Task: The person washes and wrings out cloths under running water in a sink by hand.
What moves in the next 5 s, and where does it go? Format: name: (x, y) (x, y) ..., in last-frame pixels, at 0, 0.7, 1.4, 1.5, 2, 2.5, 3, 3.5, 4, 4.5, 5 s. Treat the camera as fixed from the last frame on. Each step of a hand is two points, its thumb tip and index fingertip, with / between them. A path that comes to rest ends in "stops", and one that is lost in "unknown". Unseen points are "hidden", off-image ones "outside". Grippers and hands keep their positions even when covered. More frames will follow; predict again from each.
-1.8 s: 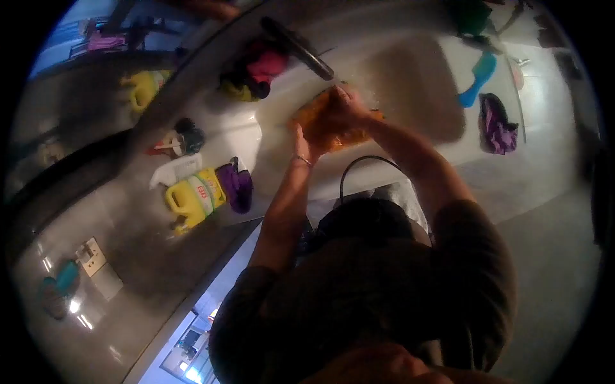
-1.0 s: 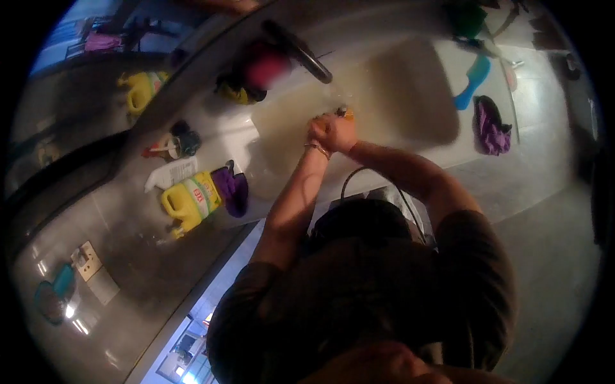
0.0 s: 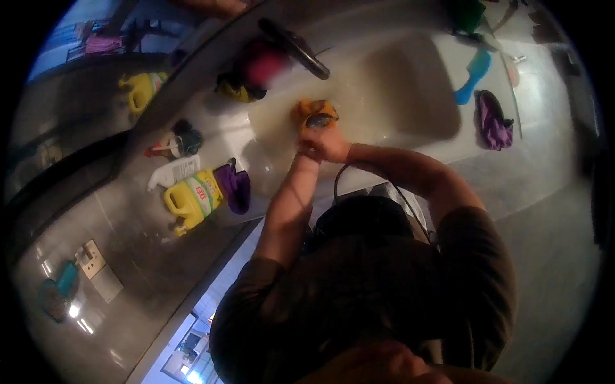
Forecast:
orange and grey cloth: (318, 115) (332, 114) (329, 118) (329, 116) (338, 107) (338, 114) (332, 113) (329, 111) (317, 130) (274, 130) (265, 158)
metal tap lever: (323, 50) (323, 50) (323, 50) (323, 50) (323, 50) (323, 50) (323, 50) (323, 50) (323, 50) (323, 50) (304, 72)
left hand: (337, 126)/(333, 111) (306, 118)/(322, 109) (295, 124)/(295, 123) (285, 123)/(286, 121) (318, 116)/(320, 118) (308, 120)/(306, 117) (317, 132)/(311, 130) (340, 123)/(348, 120) (336, 134)/(326, 104) (259, 130)/(263, 114) (254, 161)/(256, 146)
right hand: (309, 146)/(305, 140) (343, 86)/(349, 80) (360, 113)/(363, 104) (369, 97)/(370, 94) (371, 106)/(374, 104) (378, 118)/(379, 108) (372, 110)/(378, 105) (345, 121)/(343, 113) (291, 136)/(286, 111) (333, 121)/(330, 94) (312, 76)/(316, 54)

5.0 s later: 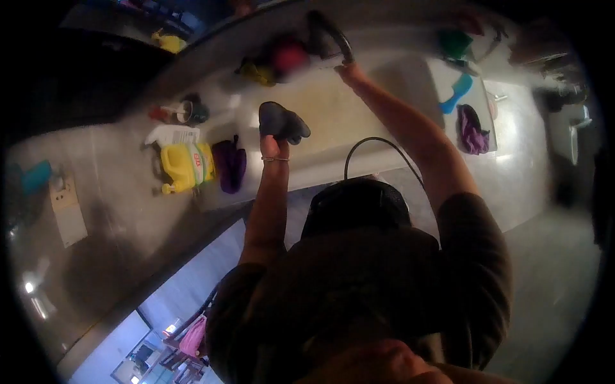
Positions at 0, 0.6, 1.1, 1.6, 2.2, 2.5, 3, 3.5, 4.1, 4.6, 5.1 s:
orange and grey cloth: (283, 122) (282, 122) (280, 120) (287, 100) (310, 98) (319, 95) (323, 97) (322, 98) (320, 99) (319, 96) (312, 101)
metal tap lever: (331, 62) (345, 41) stops
left hand: (273, 122)/(277, 110) (269, 123)/(274, 110) (267, 120)/(273, 111) (278, 103)/(280, 92) (319, 121)/(302, 90) (335, 108)/(330, 94) (327, 106)/(337, 102) (340, 105)/(339, 106) (343, 111)/(340, 109) (315, 100)/(328, 97) (309, 100)/(315, 92)
right hand: (333, 70)/(339, 54) (347, 97)/(343, 87) (346, 113)/(342, 108) (300, 125)/(293, 86) (321, 105)/(307, 83) (321, 79)/(310, 76) (326, 76)/(313, 75) (315, 91)/(311, 84) (316, 89)/(320, 84) (333, 84)/(323, 72) (340, 98)/(331, 78)

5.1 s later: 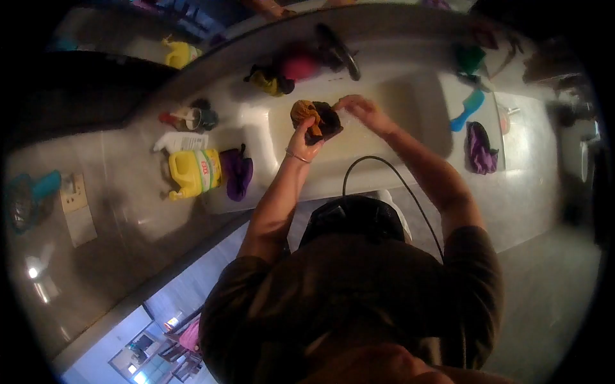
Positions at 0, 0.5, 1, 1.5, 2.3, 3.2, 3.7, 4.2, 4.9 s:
orange and grey cloth: (316, 118) (338, 130) (334, 129) (335, 134) (292, 118) (311, 119) (319, 107) (308, 133) (322, 130)
left hand: (313, 118)/(320, 108) (328, 122)/(341, 114) (329, 126)/(346, 122) (343, 129)/(340, 121) (290, 119)/(290, 109) (286, 113)/(292, 106) (320, 123)/(305, 115) (244, 122)/(258, 112) (257, 112)/(276, 102)
right hand: (344, 116)/(336, 94) (330, 108)/(313, 105) (316, 104)/(306, 110) (308, 112)/(309, 114) (343, 106)/(341, 107) (335, 109)/(321, 112) (319, 117)/(311, 111) (365, 100)/(354, 102) (389, 120)/(379, 120)

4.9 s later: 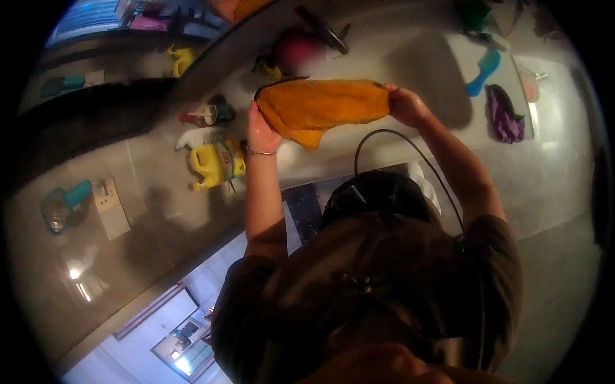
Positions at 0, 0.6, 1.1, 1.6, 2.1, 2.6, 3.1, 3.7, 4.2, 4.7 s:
orange and grey cloth: (320, 108) (339, 107) (319, 101) (280, 120) (270, 136) (250, 154) (247, 158) (335, 88) (357, 69) (373, 53)
left hand: (253, 102)/(271, 89) (304, 86)/(326, 74) (337, 106)/(335, 82) (292, 115)/(290, 96) (278, 122)/(276, 105) (261, 141)/(247, 122) (259, 146)/(254, 132) (350, 72)/(349, 68) (347, 41)/(367, 45) (339, 72)/(353, 78)
right hand: (391, 90)/(381, 91) (395, 83)/(382, 81) (393, 76)/(383, 72) (357, 33)/(349, 14) (357, 39)/(337, 23) (351, 43)/(337, 26) (358, 52)/(343, 31) (355, 59)/(352, 57) (370, 70)/(362, 58) (371, 38)/(366, 41)

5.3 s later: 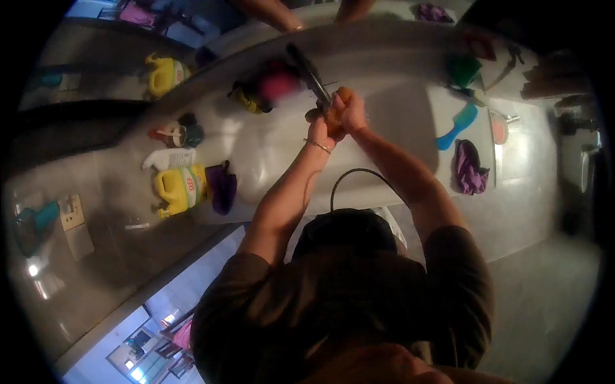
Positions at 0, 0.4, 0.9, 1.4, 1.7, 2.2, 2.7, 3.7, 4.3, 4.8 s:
orange and grey cloth: (333, 116) (339, 120) (331, 120) (344, 111) (343, 128) (351, 124) (344, 124) (342, 123) (334, 119) (346, 120)
left hand: (325, 102)/(336, 100) (330, 105)/(342, 104) (329, 105)/(341, 104) (328, 115)/(331, 108) (330, 108)/(326, 102) (329, 119)/(328, 118) (316, 94)/(324, 92) (341, 113)/(348, 109) (330, 110)/(342, 110) (326, 114)/(329, 111)
right hand: (327, 105)/(332, 101) (336, 98)/(341, 93) (326, 114)/(329, 104) (362, 94)/(351, 94) (350, 113)/(343, 114) (369, 96)/(362, 88) (359, 129)/(352, 121) (328, 126)/(335, 120) (327, 124)/(330, 115) (357, 94)/(343, 101)

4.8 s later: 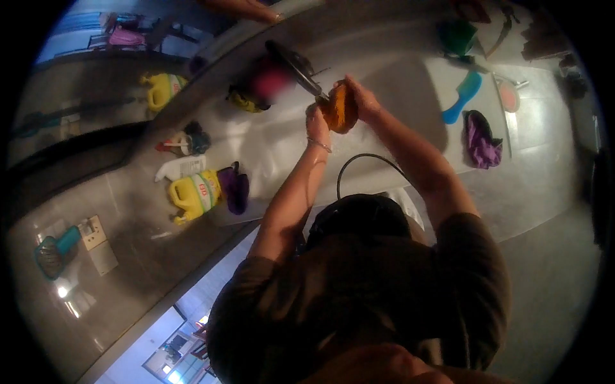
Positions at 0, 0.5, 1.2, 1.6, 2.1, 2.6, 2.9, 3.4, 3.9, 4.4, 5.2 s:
orange and grey cloth: (339, 107) (329, 111) (331, 112) (322, 111) (339, 98) (343, 116) (339, 118) (345, 114) (334, 110) (331, 113) (330, 116)
left hand: (318, 104)/(322, 100) (305, 106)/(289, 90) (300, 100)/(290, 86) (293, 84)/(285, 72) (311, 95)/(323, 96) (335, 96)/(346, 93) (340, 101)/(350, 99) (333, 107)/(338, 100) (323, 121)/(322, 96) (307, 112)/(298, 86) (340, 107)/(352, 107)
right hand: (345, 78)/(334, 88) (359, 109)/(345, 103) (364, 94)/(348, 95) (349, 122)/(348, 119) (333, 98)/(333, 93) (333, 98)/(338, 100) (328, 103)/(332, 103) (352, 97)/(355, 94) (347, 104)/(343, 105) (358, 96)/(354, 99) (313, 138)/(312, 117)

